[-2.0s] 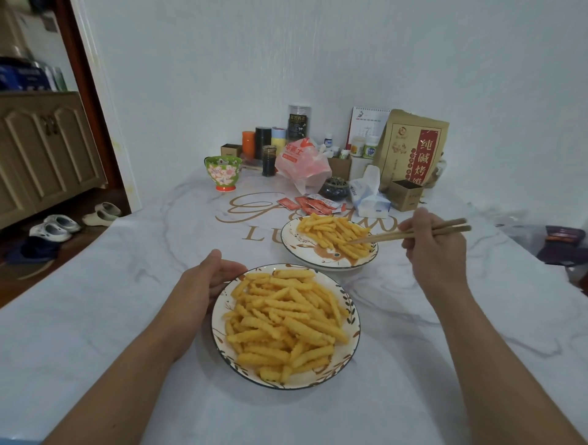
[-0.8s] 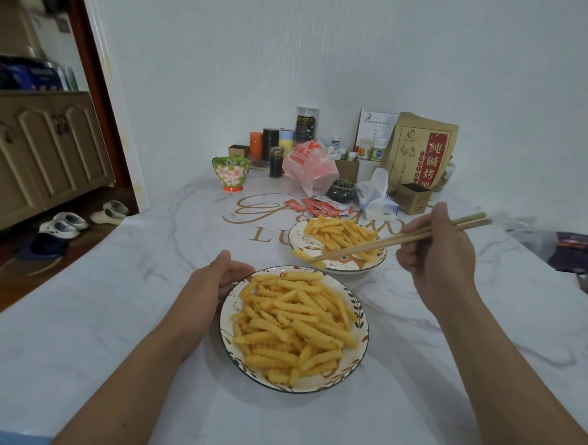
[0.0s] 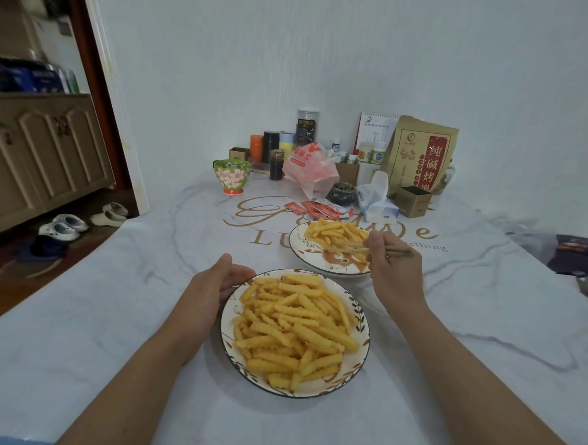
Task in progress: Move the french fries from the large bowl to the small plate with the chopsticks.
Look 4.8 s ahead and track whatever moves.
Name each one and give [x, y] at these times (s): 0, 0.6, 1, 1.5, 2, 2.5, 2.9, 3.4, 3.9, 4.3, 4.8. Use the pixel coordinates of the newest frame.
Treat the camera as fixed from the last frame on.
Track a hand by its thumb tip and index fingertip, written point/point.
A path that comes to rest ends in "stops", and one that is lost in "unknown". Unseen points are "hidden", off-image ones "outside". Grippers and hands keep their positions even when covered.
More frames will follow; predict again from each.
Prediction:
pair of wooden chopsticks: [369, 249] [394, 248] [389, 249] [400, 251] [376, 245] [361, 242] [405, 236] [422, 235] [384, 243] [407, 236] [339, 264]
crinkle-cut french fry: hidden hidden [336, 259] [314, 313] [309, 326] stops
crinkle-cut french fry: hidden hidden hidden hidden hidden [322, 238] [318, 232] [298, 303] stops
crinkle-cut french fry: hidden hidden hidden hidden hidden hidden hidden hidden hidden [330, 229] [248, 302]
right hand: [375, 230]/[364, 250] [403, 222]/[384, 243] [400, 221]/[380, 244] [429, 205]/[410, 240] [385, 225]/[369, 240] [369, 227]/[353, 242] [441, 214]/[414, 231] [442, 215]/[419, 229] [393, 223]/[378, 244] [431, 219]/[401, 232] [361, 228]/[342, 257]

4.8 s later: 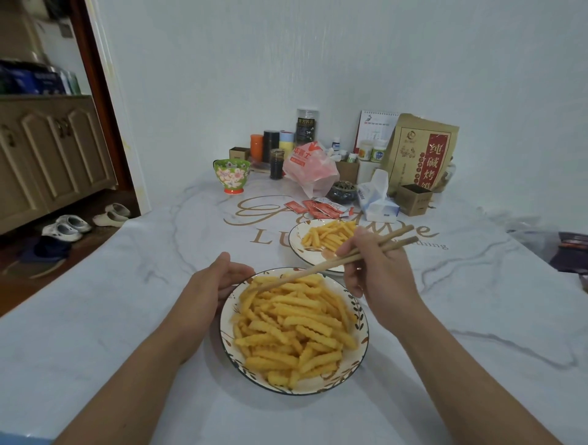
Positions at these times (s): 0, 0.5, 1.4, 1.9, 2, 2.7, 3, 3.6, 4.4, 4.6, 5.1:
pair of wooden chopsticks: [337, 261] [410, 238] [375, 259] [401, 239] [389, 244] [399, 239] [394, 240] [366, 245] [340, 257] [358, 247] [383, 244]
crinkle-cut french fry: hidden hidden hidden hidden [331, 247] [307, 258] hidden hidden hidden hidden hidden
right hand: [359, 226]/[340, 255] [424, 214]/[401, 231] [403, 211]/[389, 244] [418, 215]/[395, 233] [398, 223]/[378, 240] [436, 205]/[408, 231] [421, 209]/[398, 233] [375, 230]/[359, 244] [371, 221]/[344, 252] [387, 216]/[367, 240] [395, 226]/[377, 240]

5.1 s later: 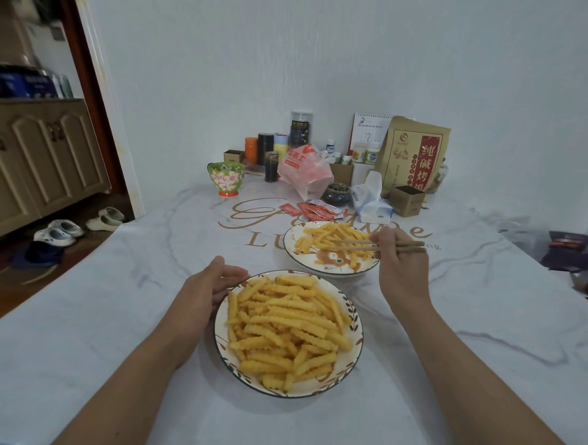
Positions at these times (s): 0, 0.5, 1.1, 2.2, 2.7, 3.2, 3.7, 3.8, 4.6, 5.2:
pair of wooden chopsticks: [377, 245] [387, 247] [317, 277] [389, 246] [416, 241] [356, 244] [386, 239] [402, 238] [424, 230] [350, 247]
crinkle-cut french fry: hidden [326, 257] [228, 327] stops
crinkle-cut french fry: hidden hidden hidden hidden hidden hidden [317, 239] [320, 246] [328, 289] [328, 289]
right hand: [388, 227]/[370, 242] [409, 220]/[381, 242] [350, 226]/[323, 266] [415, 218]/[385, 240] [442, 208]/[415, 234] [360, 226]/[345, 245] [414, 220]/[384, 234] [433, 217]/[404, 233] [436, 211]/[413, 227] [356, 233]/[341, 246]

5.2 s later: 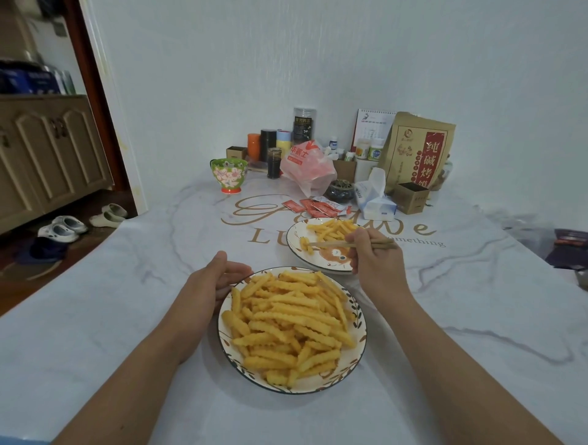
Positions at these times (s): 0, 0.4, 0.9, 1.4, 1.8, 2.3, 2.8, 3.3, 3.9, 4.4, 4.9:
pair of wooden chopsticks: [354, 244] [351, 233] [351, 215] [387, 206] [370, 205] [374, 201] [369, 200] [374, 205] [376, 201] [386, 193] [352, 213]
crinkle-cut french fry: [305, 244] [305, 244] [305, 248] [313, 236] [301, 273] [298, 278] [298, 278] hidden hidden hidden hidden
crinkle-cut french fry: hidden hidden hidden hidden hidden [326, 254] [306, 252] hidden hidden hidden hidden
left hand: [218, 252]/[250, 270] [219, 252]/[251, 271] [221, 254]/[252, 273] [220, 252]/[254, 273] [220, 250]/[252, 267] [224, 258]/[232, 262] [220, 265]/[213, 281] [221, 267]/[215, 263] stops
right hand: [360, 230]/[345, 243] [362, 200]/[346, 231] [366, 178]/[354, 207] [414, 169]/[387, 200] [381, 151]/[367, 194] [379, 160]/[369, 195] [385, 153]/[369, 188] [386, 170]/[372, 199] [395, 156]/[378, 189] [397, 160]/[384, 183] [354, 190]/[349, 206]

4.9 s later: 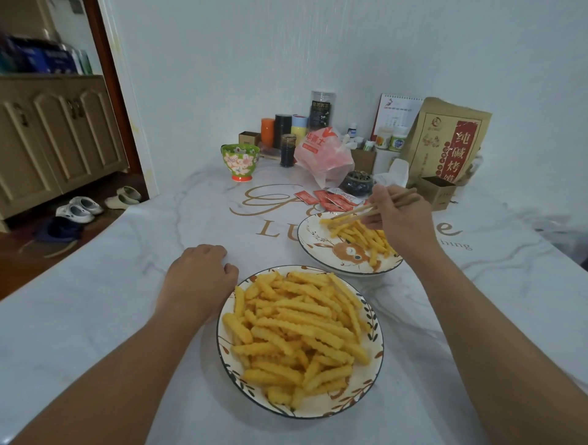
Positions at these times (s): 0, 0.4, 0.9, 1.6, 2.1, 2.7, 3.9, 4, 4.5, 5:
pair of wooden chopsticks: [372, 209] [415, 188] [420, 195] [400, 201] [405, 193] [417, 190] [373, 199] [393, 174] [385, 202] [380, 207]
crinkle-cut french fry: [329, 222] [337, 210] [338, 262] hidden hidden hidden hidden hidden hidden hidden
crinkle-cut french fry: hidden [335, 243] [335, 243] [335, 243] [321, 231] hidden hidden hidden hidden hidden
crinkle-cut french fry: hidden hidden hidden hidden hidden [340, 234] [299, 278] hidden hidden hidden
right hand: [376, 184]/[368, 201] [446, 156]/[415, 182] [450, 141]/[430, 178] [412, 165]/[398, 194] [435, 146]/[411, 180] [434, 152]/[415, 181] [386, 135]/[374, 179] [414, 129]/[397, 162] [387, 178]/[380, 195] [378, 180]/[372, 200]

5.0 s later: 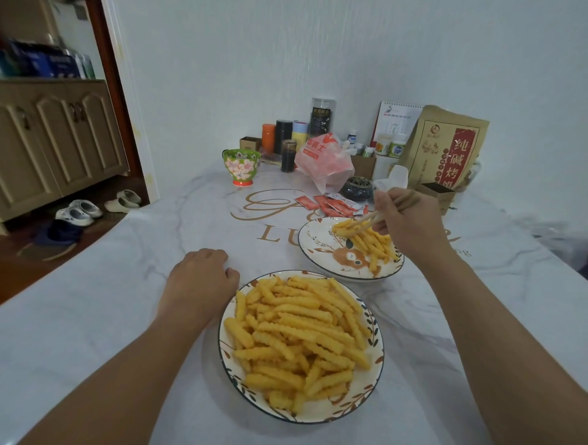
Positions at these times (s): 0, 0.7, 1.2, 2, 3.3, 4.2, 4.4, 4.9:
pair of wooden chopsticks: [380, 213] [371, 211] [401, 187] [383, 203] [416, 192] [386, 206] [391, 204] [383, 194]
crinkle-cut french fry: [345, 232] [293, 278] hidden hidden hidden hidden hidden hidden
crinkle-cut french fry: hidden hidden [344, 225] [330, 215] hidden hidden hidden hidden
crinkle-cut french fry: hidden hidden hidden hidden hidden hidden [365, 239] [294, 269]
right hand: [378, 187]/[373, 206] [391, 148]/[379, 188] [407, 162]/[391, 182] [392, 177]/[375, 200] [427, 146]/[415, 182] [380, 169]/[380, 204] [390, 166]/[388, 207] [405, 131]/[382, 181]

